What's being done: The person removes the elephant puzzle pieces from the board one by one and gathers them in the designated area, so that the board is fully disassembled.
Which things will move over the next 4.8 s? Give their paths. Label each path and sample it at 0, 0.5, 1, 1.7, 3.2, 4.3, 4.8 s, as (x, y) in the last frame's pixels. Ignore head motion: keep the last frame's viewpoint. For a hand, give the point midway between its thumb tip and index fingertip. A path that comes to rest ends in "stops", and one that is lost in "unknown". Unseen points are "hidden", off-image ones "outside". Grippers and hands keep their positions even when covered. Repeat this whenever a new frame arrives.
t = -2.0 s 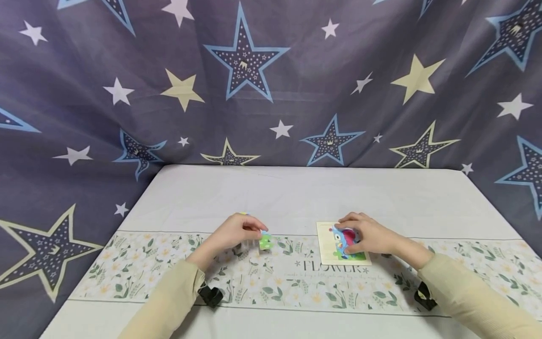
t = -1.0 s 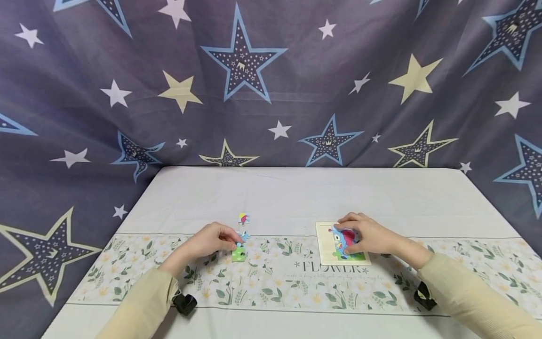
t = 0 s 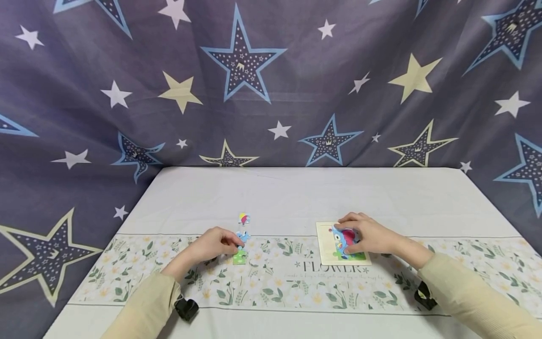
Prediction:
left hand: (236, 247) (236, 247) (244, 239) (273, 233) (324, 232) stops

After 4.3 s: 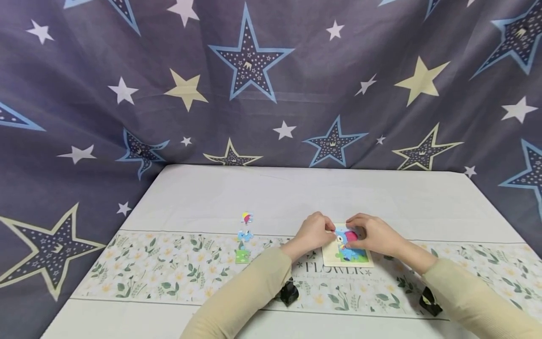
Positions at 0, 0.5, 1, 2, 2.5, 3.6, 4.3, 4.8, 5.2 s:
pale blue puzzle piece with pink tip: (341, 229) (342, 229) (341, 228) (342, 228) (342, 228) (341, 226) (329, 224) (312, 219) (296, 215)
left hand: (329, 233) (329, 232) (329, 230) (330, 226) (330, 225) (329, 222) (317, 218) (299, 213) (284, 210)

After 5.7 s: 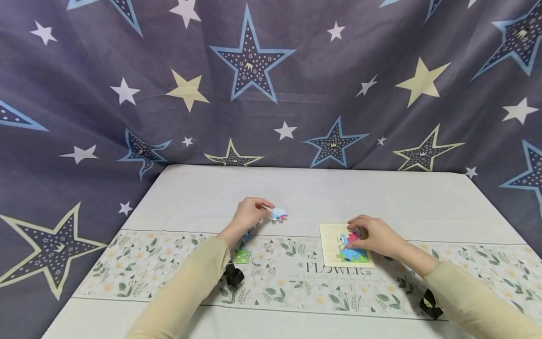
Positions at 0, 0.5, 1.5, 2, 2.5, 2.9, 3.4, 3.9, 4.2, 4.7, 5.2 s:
left hand: (268, 210) (262, 211) (260, 213) (260, 213) (264, 211) (281, 214) (303, 221) (325, 231) (333, 236) (339, 238) (339, 239)

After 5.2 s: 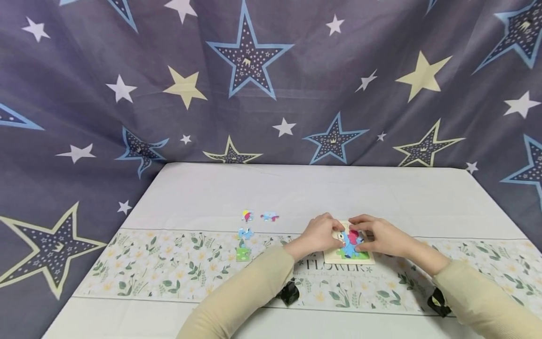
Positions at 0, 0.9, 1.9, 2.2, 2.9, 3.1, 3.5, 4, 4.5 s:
blue puzzle piece with elephant eye: (344, 237) (344, 236) (344, 235) (344, 235) (336, 235) (332, 235) (322, 231) (301, 227) (285, 227)
left hand: (339, 236) (338, 237) (338, 233) (338, 232) (331, 228) (327, 227) (316, 223) (296, 219) (278, 220)

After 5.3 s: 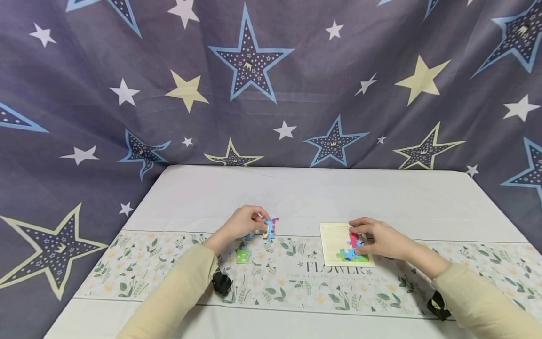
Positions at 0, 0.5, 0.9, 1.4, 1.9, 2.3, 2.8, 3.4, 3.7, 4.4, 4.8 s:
left hand: (264, 224) (263, 225) (263, 226) (264, 225) (288, 225) (312, 231) (332, 246) (339, 254) stops

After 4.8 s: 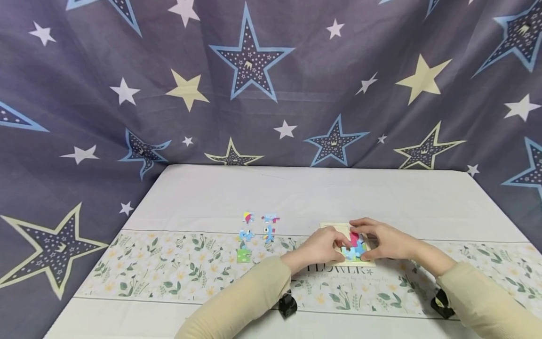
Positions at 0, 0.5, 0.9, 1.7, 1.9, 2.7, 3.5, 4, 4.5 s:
blue and green puzzle piece with elephant legs: (350, 253) (351, 252) (350, 253) (324, 249) (313, 248) (290, 248) (271, 252) stops
left hand: (342, 252) (343, 248) (341, 247) (316, 243) (305, 242) (281, 242) (263, 246) stops

